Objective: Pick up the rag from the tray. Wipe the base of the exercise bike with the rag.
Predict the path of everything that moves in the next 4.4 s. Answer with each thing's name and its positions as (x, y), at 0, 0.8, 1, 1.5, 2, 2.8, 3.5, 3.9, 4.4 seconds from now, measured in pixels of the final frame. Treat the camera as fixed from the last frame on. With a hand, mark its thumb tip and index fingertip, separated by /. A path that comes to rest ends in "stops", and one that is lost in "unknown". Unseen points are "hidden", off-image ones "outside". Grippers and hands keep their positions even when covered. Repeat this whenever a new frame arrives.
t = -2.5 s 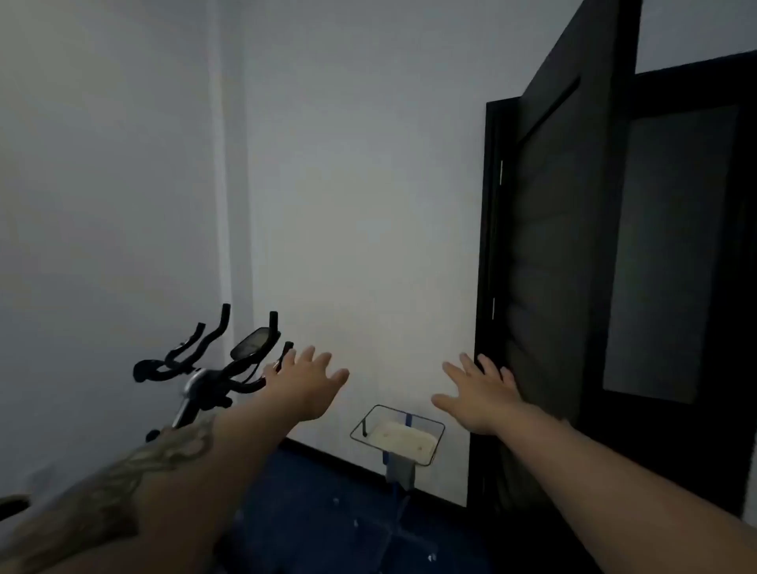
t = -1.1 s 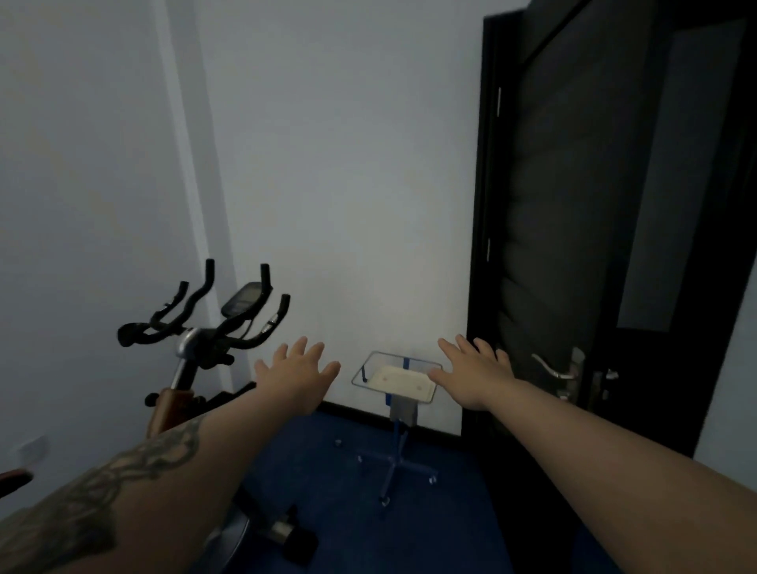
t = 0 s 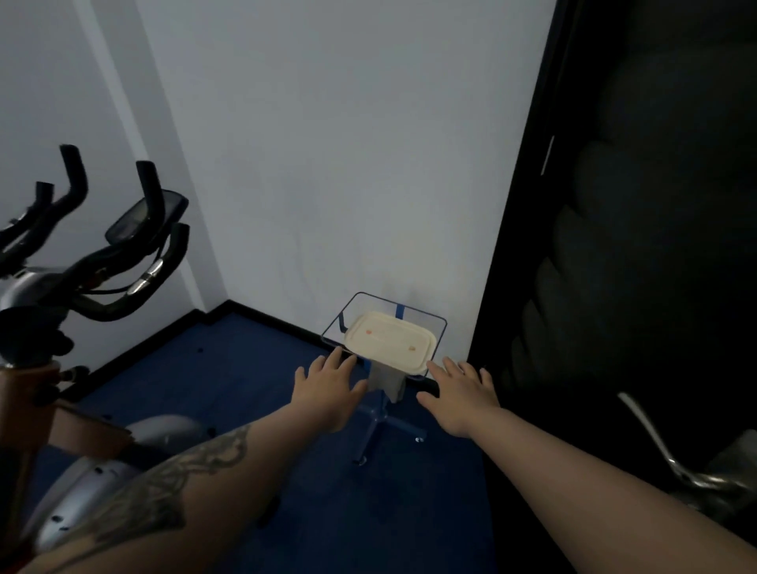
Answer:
gray cleaning rag: (387, 380) (387, 380) (387, 380) (385, 381) (365, 355) (151, 538) outside outside hidden
left hand: (365, 375)/(353, 348) (368, 358)/(360, 345) (371, 359)/(363, 347) (370, 374)/(361, 365) (336, 359)/(323, 350) outside outside unknown
right hand: (416, 387)/(428, 353) (404, 363)/(411, 350) (401, 365)/(403, 353) (398, 375)/(400, 375) (375, 348)/(378, 347) (142, 510)/(154, 506) outside outside unknown

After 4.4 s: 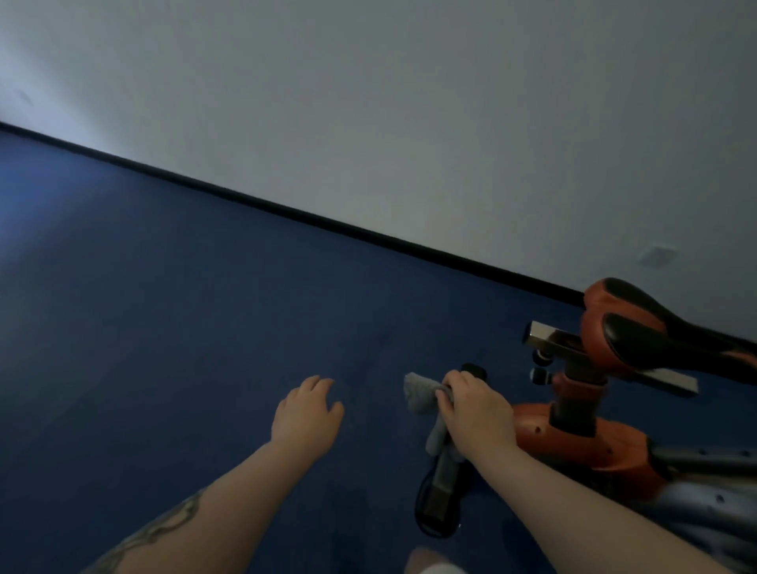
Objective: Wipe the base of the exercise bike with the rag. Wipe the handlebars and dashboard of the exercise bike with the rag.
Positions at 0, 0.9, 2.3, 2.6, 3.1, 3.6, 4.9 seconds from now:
gray cleaning rag: (425, 399) (448, 240) (607, 197) (671, 193) outside outside outside
left hand: (337, 398)/(329, 375) (393, 239)/(395, 233) (606, 196)/(617, 201) (671, 189)/(684, 197) outside outside outside
right hand: (437, 388)/(444, 391) (458, 244)/(461, 251) (626, 205)/(622, 211) (691, 203)/(682, 209) outside outside outside

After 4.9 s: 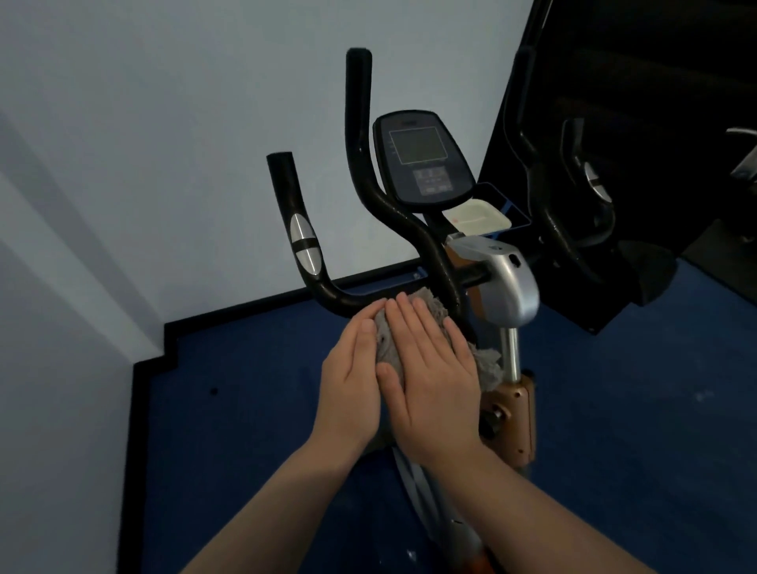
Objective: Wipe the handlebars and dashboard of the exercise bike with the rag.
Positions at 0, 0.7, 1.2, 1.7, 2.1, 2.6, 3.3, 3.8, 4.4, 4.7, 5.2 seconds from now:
gray cleaning rag: (432, 325) (423, 382) (425, 294) (463, 307) (473, 336) (499, 309) (469, 350) (483, 256) (357, 53) (361, 72) (367, 132)
left hand: (369, 324)/(393, 301) (381, 332)/(398, 307) (379, 333)/(395, 307) (380, 336)/(396, 309) (380, 335)/(396, 309) (408, 313)/(419, 302) (387, 310)/(417, 308) (370, 230)/(384, 219) (325, 64)/(337, 36) (336, 71)/(351, 45) (346, 122)/(351, 95)
right hand: (386, 348)/(394, 302) (427, 403)/(414, 381) (408, 288)/(410, 277) (459, 293)/(449, 317) (471, 331)/(457, 339) (490, 309)/(492, 333) (473, 349)/(457, 350) (508, 217)/(481, 244) (356, 48)/(374, 37) (342, 85)/(384, 51) (354, 143)/(371, 140)

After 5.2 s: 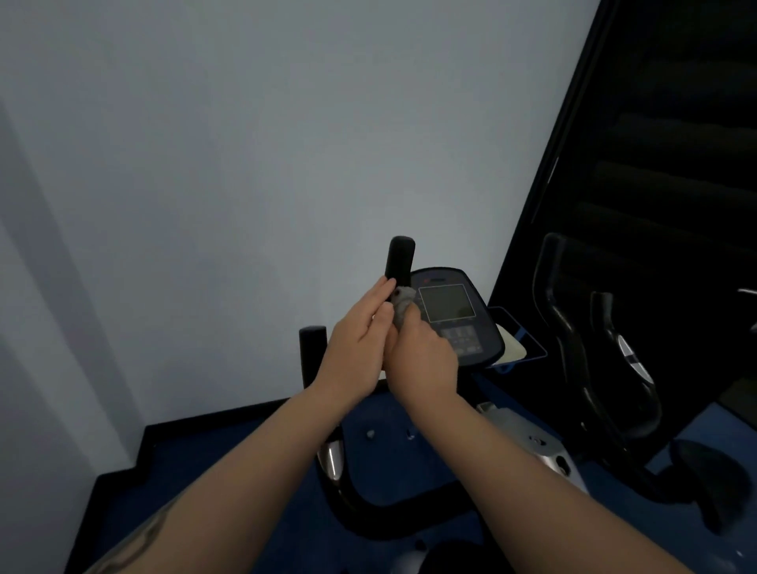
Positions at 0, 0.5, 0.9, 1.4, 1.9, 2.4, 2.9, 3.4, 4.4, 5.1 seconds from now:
gray cleaning rag: (402, 304) (409, 345) (416, 373) (441, 391) (465, 433) (500, 494) (496, 454) (395, 293) (400, 369) (452, 422)
left hand: (385, 305)/(392, 276) (400, 354)/(397, 318) (399, 368)/(404, 336) (418, 387)/(420, 355) (455, 439)/(443, 391) (452, 495)/(436, 439) (421, 456)/(410, 400) (345, 335)/(351, 299) (347, 356)/(352, 326) (423, 418)/(422, 369)
right hand: (389, 317)/(405, 310) (398, 353)/(416, 364) (410, 374)/(427, 381) (440, 400)/(449, 403) (458, 445)/(477, 424) (491, 512)/(491, 492) (510, 405)/(510, 408) (412, 263)/(421, 262) (395, 348)/(410, 355) (445, 410)/(458, 415)

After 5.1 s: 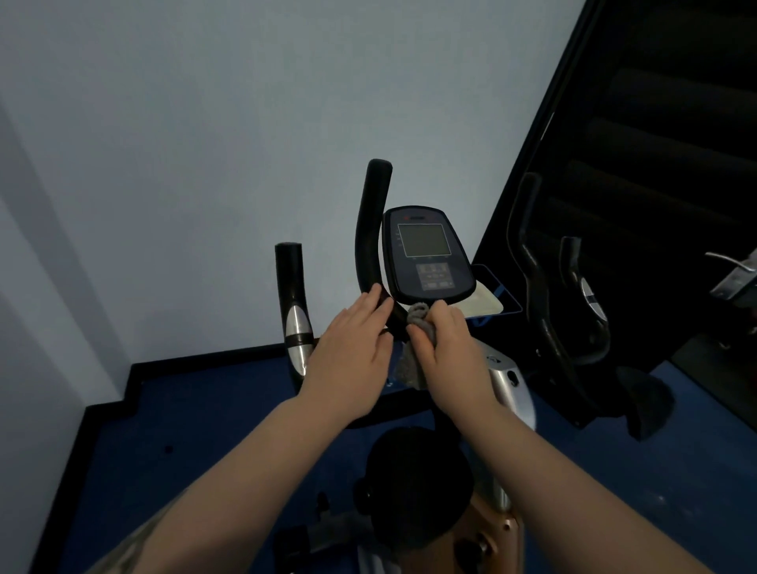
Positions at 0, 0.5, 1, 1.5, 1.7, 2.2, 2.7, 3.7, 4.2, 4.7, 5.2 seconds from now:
gray cleaning rag: (415, 335) (445, 381) (501, 417) (456, 363) (449, 361) (452, 379) (389, 364) (335, 415) (327, 428) (307, 429) (324, 413)
left hand: (389, 329)/(391, 288) (420, 379)/(416, 334) (428, 375)/(434, 330) (434, 375)/(440, 328) (434, 376)/(440, 329) (356, 346)/(367, 301) (314, 281)/(344, 259) (314, 293)/(329, 295) (313, 294)/(329, 294) (311, 293)/(328, 292) (309, 289)/(328, 294)
right hand: (410, 324)/(422, 329) (436, 377)/(448, 385) (498, 395)/(503, 399) (462, 364)/(456, 362) (458, 364)/(451, 360) (469, 334)/(453, 335) (387, 356)/(391, 352) (335, 415)/(333, 377) (303, 418)/(333, 407) (282, 384)/(317, 394) (305, 427)/(324, 396)

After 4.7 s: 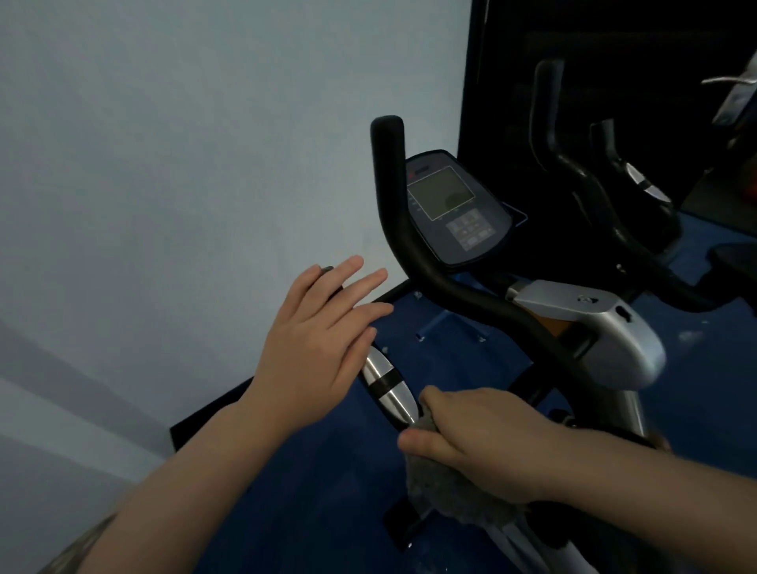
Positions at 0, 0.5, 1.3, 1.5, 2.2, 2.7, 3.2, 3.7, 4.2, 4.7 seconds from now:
gray cleaning rag: (447, 483) (450, 450) (455, 456) (431, 455) (368, 403) (334, 360) (329, 338) (325, 331) (326, 346) (311, 284)
left hand: (370, 321)/(383, 308) (367, 317)/(384, 310) (368, 316)/(383, 311) (367, 316)/(384, 312) (330, 302)/(357, 276) (293, 294)/(321, 260) (275, 294)/(293, 256) (273, 313)/(289, 277) (271, 321)/(286, 281) (285, 285)/(305, 246)
right hand: (395, 446)/(428, 429) (437, 476)/(439, 429) (437, 481)/(440, 423) (392, 461)/(425, 421) (348, 387)/(384, 358) (326, 312)/(331, 286) (306, 261)/(305, 291) (275, 273)/(287, 288) (286, 273)/(277, 283) (332, 335)/(318, 256)

